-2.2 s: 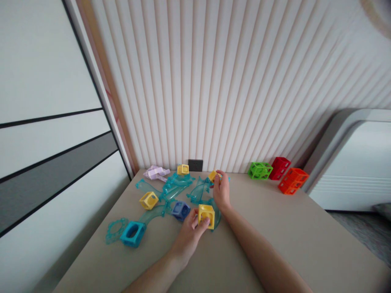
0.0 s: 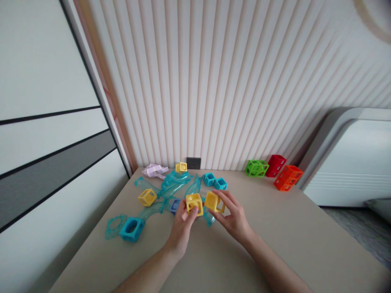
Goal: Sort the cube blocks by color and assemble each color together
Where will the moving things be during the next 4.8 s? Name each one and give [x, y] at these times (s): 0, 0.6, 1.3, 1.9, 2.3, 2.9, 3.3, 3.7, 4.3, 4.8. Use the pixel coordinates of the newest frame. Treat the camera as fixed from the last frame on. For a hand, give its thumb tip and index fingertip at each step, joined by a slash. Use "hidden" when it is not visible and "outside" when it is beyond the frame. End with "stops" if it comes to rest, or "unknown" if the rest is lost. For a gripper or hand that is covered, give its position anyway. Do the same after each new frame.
yellow cube block: [194, 203] [196, 208] [197, 210] [196, 206] [198, 208] [199, 208] [199, 208] [200, 209] [200, 210] [209, 207]
yellow cube block: [214, 203] [211, 211] [213, 213] [211, 207] [214, 209] [214, 210] [215, 211] [215, 212] [217, 214] [225, 213]
left hand: [196, 206]/[196, 198] [198, 206]/[199, 203] [204, 211]/[203, 204] [204, 215]/[194, 196] [208, 218]/[201, 199] [208, 218]/[200, 197] [210, 218]/[203, 200] [210, 220]/[203, 203] [210, 221]/[202, 200] [198, 218]/[192, 191]
right hand: [212, 209]/[213, 190] [206, 223]/[207, 196] [206, 223]/[207, 202] [212, 218]/[211, 196] [210, 212]/[207, 197] [210, 214]/[206, 201] [211, 215]/[207, 200] [211, 218]/[208, 200] [211, 219]/[211, 201] [219, 215]/[221, 200]

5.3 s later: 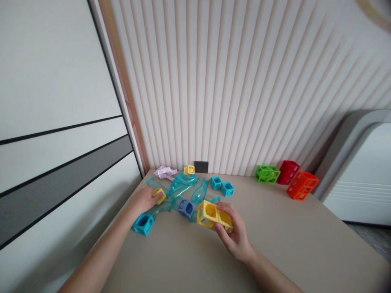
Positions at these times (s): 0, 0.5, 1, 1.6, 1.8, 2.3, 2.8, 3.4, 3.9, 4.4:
yellow cube block: [207, 215] [205, 216] [203, 218] [203, 218] [203, 217] [208, 211] [200, 225] [207, 213] [206, 218] [207, 216]
yellow cube block: [159, 195] [158, 191] [160, 190] [164, 189] [165, 187] [194, 189] [199, 205] [212, 196] [208, 201] [208, 199]
left hand: [161, 193]/[153, 193] [160, 193]/[157, 190] [161, 194]/[160, 191] [166, 193]/[162, 190] [166, 190]/[164, 187] [195, 191]/[193, 185] [201, 209]/[196, 193] [206, 216]/[204, 196] [202, 208]/[201, 198] [204, 204]/[202, 193]
right hand: [217, 223]/[217, 210] [215, 224]/[213, 212] [213, 226]/[211, 214] [212, 227]/[210, 215] [212, 227]/[210, 215] [215, 219]/[218, 203] [209, 227]/[212, 202] [218, 210]/[219, 194] [214, 215]/[216, 194] [215, 211]/[218, 193]

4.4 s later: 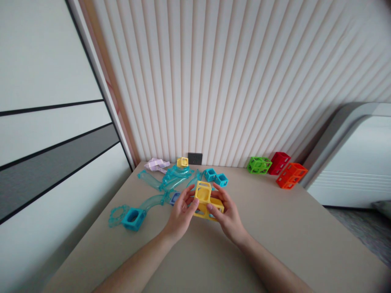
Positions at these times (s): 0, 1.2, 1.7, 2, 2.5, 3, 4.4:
yellow cube block: [201, 209] [183, 197] [177, 205] [174, 204] [177, 205] [187, 209] [195, 208]
yellow cube block: [216, 209] [197, 194] [192, 207] [189, 205] [192, 206] [202, 208] [209, 209]
yellow cube block: [203, 192] [180, 181] [179, 187] [175, 186] [178, 186] [188, 189] [195, 191]
yellow cube block: [183, 162] [183, 162] [180, 161] [182, 161] [185, 157] [211, 171] [209, 191]
left hand: [198, 198]/[196, 186] [175, 190]/[179, 183] [170, 192]/[177, 188] [166, 191]/[174, 188] [169, 192]/[176, 187] [180, 197]/[184, 188] [193, 197]/[195, 186]
right hand: [209, 204]/[212, 185] [211, 173]/[209, 167] [178, 165]/[183, 156] [180, 164]/[185, 159] [183, 161]/[186, 155] [221, 166]/[210, 172] [214, 201]/[205, 198]

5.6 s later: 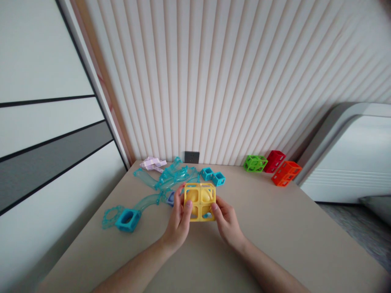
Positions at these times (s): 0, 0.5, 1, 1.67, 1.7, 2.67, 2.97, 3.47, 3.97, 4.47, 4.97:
yellow cube block: [193, 212] [193, 212] [191, 214] [194, 211] [194, 210] [246, 182] [256, 176] [258, 177] [259, 175] [259, 177] [258, 178]
yellow cube block: [207, 212] [207, 212] [205, 216] [208, 210] [209, 208] [258, 183] [267, 178] [269, 179] stops
yellow cube block: [192, 194] [192, 194] [191, 194] [194, 193] [194, 192] [247, 173] [257, 170] [260, 170] stops
yellow cube block: [208, 193] [208, 194] [206, 196] [208, 192] [209, 191] [259, 175] [269, 171] [271, 172] stops
left hand: [188, 198]/[185, 185] [187, 200]/[185, 186] [184, 199]/[183, 184] [191, 201]/[186, 183] [193, 202]/[186, 183] [204, 221]/[212, 205] [205, 224]/[216, 211] [205, 224]/[216, 210] [206, 225]/[217, 214] [206, 225]/[219, 220] [185, 193]/[182, 184]
right hand: [212, 204]/[203, 197] [212, 205]/[203, 198] [210, 209]/[203, 195] [213, 201]/[207, 189] [214, 200]/[209, 188] unknown

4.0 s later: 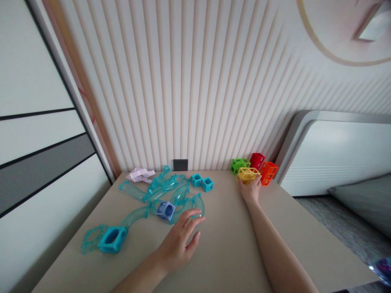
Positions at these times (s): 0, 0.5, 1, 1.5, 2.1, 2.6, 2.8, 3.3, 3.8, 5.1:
teal cube block: [112, 239] [112, 239] [112, 239] [114, 240] [117, 238] [118, 236] [117, 234] [119, 237] [119, 236] [125, 239]
teal cube block: [208, 184] [208, 184] [208, 184] [208, 184] [211, 189] [211, 190] [211, 189] [213, 187] [217, 187] [217, 187]
left hand: [195, 233]/[205, 219] [195, 233]/[207, 226] [173, 202]/[171, 193] [115, 240]/[116, 227] [124, 236]/[117, 226] [118, 235]/[117, 223] [118, 234]/[116, 221] [119, 236]/[119, 223] [119, 236]/[120, 223] [131, 231]/[133, 224]
right hand: [238, 178]/[260, 175] [239, 179]/[257, 173] [210, 192]/[208, 182] [208, 192]/[206, 184] [207, 192]/[210, 189] [207, 191]/[207, 181] [207, 189]/[206, 182] [210, 187]/[207, 181] stops

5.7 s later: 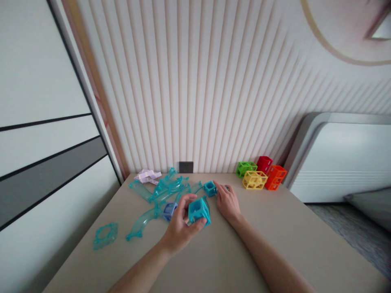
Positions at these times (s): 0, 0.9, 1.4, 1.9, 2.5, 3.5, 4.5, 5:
teal cube block: [199, 212] [208, 240] [208, 241] [210, 245] [211, 247] [207, 240] stops
teal cube block: [226, 190] [228, 192] [231, 193] [224, 195] [221, 198] [227, 199] [229, 204] [229, 200]
teal cube block: [210, 189] [213, 188] [216, 190] [210, 193] [210, 193] [215, 191] [215, 198] [216, 197]
left hand: [204, 217]/[195, 199] [213, 245]/[214, 228] [215, 247]/[215, 230] [216, 253]/[217, 234] [216, 256]/[217, 236] [214, 244]/[214, 229] stops
right hand: [220, 192]/[213, 181] [227, 185]/[225, 184] [229, 185]/[227, 183] [219, 192]/[218, 189] [216, 194]/[213, 193] [221, 188]/[220, 191] [221, 190]/[220, 196] [220, 191]/[220, 194]

